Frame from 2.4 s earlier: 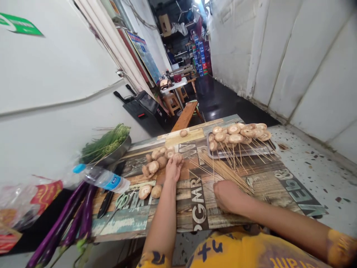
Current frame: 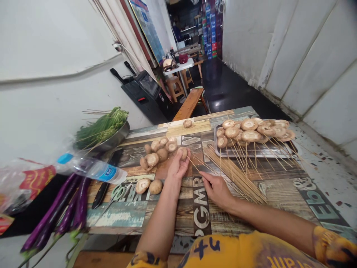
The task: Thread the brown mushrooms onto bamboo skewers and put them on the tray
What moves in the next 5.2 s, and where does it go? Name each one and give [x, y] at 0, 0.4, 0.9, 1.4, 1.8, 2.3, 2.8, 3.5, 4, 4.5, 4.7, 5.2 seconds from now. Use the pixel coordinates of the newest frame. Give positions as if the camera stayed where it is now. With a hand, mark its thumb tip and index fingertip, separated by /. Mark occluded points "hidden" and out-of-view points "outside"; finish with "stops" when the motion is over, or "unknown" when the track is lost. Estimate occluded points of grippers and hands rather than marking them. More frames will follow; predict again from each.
brown mushroom: [182, 153] [184, 154] [186, 155] [189, 155] [198, 157] [197, 158] [197, 161] [189, 161] [191, 161] [189, 164] stops
brown mushroom: [152, 159] [152, 159] [152, 159] [152, 159] [152, 159] [152, 159] [152, 159] [152, 159] [152, 159] [152, 159] [152, 159] [158, 154]
bamboo skewer: [199, 172] [201, 173] [201, 172] [203, 172] [207, 172] [206, 172] [204, 177] [198, 174] stops
left hand: [182, 150]/[182, 148] [184, 151]/[184, 149] [187, 152]/[186, 150] [190, 152]/[190, 151] [199, 154]/[198, 153] [194, 151]/[199, 151] [192, 153]/[200, 154] [183, 151]/[190, 154] [185, 152]/[190, 154] [179, 151]/[186, 153] [161, 159]/[164, 158] [160, 162]/[158, 151]
right hand: [204, 178]/[197, 173] [204, 178]/[198, 179] [205, 178]/[199, 179] [206, 176]/[200, 179] [205, 168]/[200, 172] [204, 169]/[198, 170] [203, 175]/[197, 173] [201, 180]/[195, 179] [201, 181]/[196, 180] [202, 179]/[197, 174] stops

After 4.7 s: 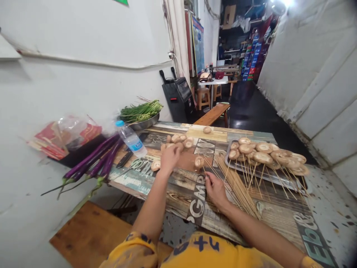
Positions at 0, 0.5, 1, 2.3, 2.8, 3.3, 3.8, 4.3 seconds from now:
brown mushroom: [169, 147] [176, 145] [184, 142] [190, 148] [192, 152] [193, 152] [193, 149] [196, 150]
left hand: [180, 149]/[181, 150] [176, 152]/[177, 143] [187, 148]/[186, 140] [187, 145]/[189, 143] [190, 145]/[192, 148] [191, 145]/[193, 147] [189, 145]/[191, 145] [191, 147]/[194, 144]

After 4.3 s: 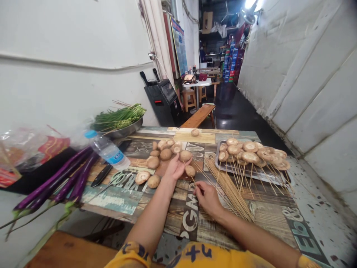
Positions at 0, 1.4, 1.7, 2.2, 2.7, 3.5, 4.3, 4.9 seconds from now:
brown mushroom: [190, 171] [192, 170] [192, 171] [193, 171] [194, 170] [198, 168] [199, 169] [193, 172]
left hand: [179, 153]/[183, 149] [178, 153]/[179, 150] [179, 153]/[179, 151] [181, 154]/[182, 153] [184, 156]/[186, 155] [199, 162]/[201, 162] [199, 161]/[203, 163] [175, 151]/[185, 151]
right hand: [196, 187]/[192, 187] [196, 185]/[190, 188] [196, 185]/[190, 188] [196, 185]/[191, 188] [197, 184]/[193, 190] [198, 182]/[198, 192] [199, 182]/[197, 190] [196, 186]/[194, 195]

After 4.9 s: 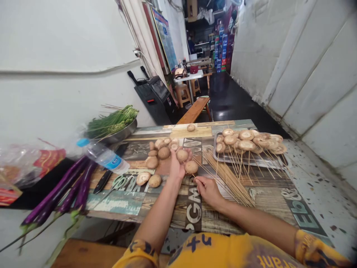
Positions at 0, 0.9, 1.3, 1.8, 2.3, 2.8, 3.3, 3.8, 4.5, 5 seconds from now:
brown mushroom: [191, 167] [194, 163] [197, 164] [196, 166] [195, 169] [194, 168] [192, 167] [194, 165] [197, 166] [199, 167]
left hand: [172, 149]/[181, 147] [169, 150]/[187, 146] [194, 153]/[200, 154] [177, 149]/[192, 151] [178, 149]/[189, 150] [171, 149]/[188, 146] [178, 148]/[186, 148] [183, 150]/[192, 152] [199, 159]/[203, 159] [200, 160]/[205, 160]

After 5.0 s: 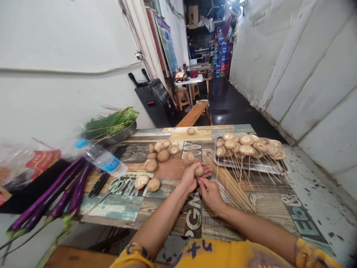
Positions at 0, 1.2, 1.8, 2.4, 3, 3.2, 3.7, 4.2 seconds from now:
brown mushroom: [199, 171] [194, 173] [196, 174] [196, 171] [185, 168] stops
brown mushroom: [189, 158] [185, 162] [188, 162] [190, 161] [181, 157] stops
bamboo skewer: [200, 179] [195, 181] [197, 181] [197, 178] [188, 178] stops
left hand: [200, 164]/[205, 165] [180, 153]/[187, 154] [183, 154]/[190, 155] [185, 153]/[193, 156] [175, 152]/[183, 156] stops
right hand: [199, 181]/[196, 187] [197, 184]/[195, 192] [198, 184]/[196, 193] [199, 180]/[197, 187] [239, 195]/[238, 198] [240, 194]/[238, 195] [248, 199]/[247, 205] unknown

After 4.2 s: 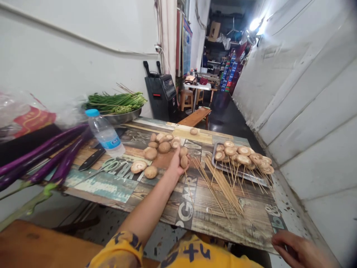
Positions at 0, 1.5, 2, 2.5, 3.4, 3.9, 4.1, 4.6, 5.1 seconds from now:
brown mushroom: [184, 162] [180, 161] [181, 162] [183, 163] [191, 172] [189, 163] [193, 167] [189, 162] [185, 157]
brown mushroom: [183, 152] [179, 152] [181, 152] [184, 153] [195, 159] [191, 152] [194, 155] [189, 151] [181, 147]
bamboo skewer: [186, 173] [183, 173] [184, 174] [184, 175] [190, 182] [187, 175] [190, 178] [188, 173] [185, 168]
bamboo skewer: hidden hidden hidden hidden [206, 181] [214, 189] [214, 180] [216, 179] [207, 191]
left hand: [180, 147]/[186, 151] [177, 146]/[182, 150] [178, 147]/[183, 151] [182, 148]/[188, 152] [195, 152]/[200, 159] [188, 147]/[197, 151] [191, 150]/[198, 152] [185, 146]/[192, 147] [180, 145]/[183, 143]

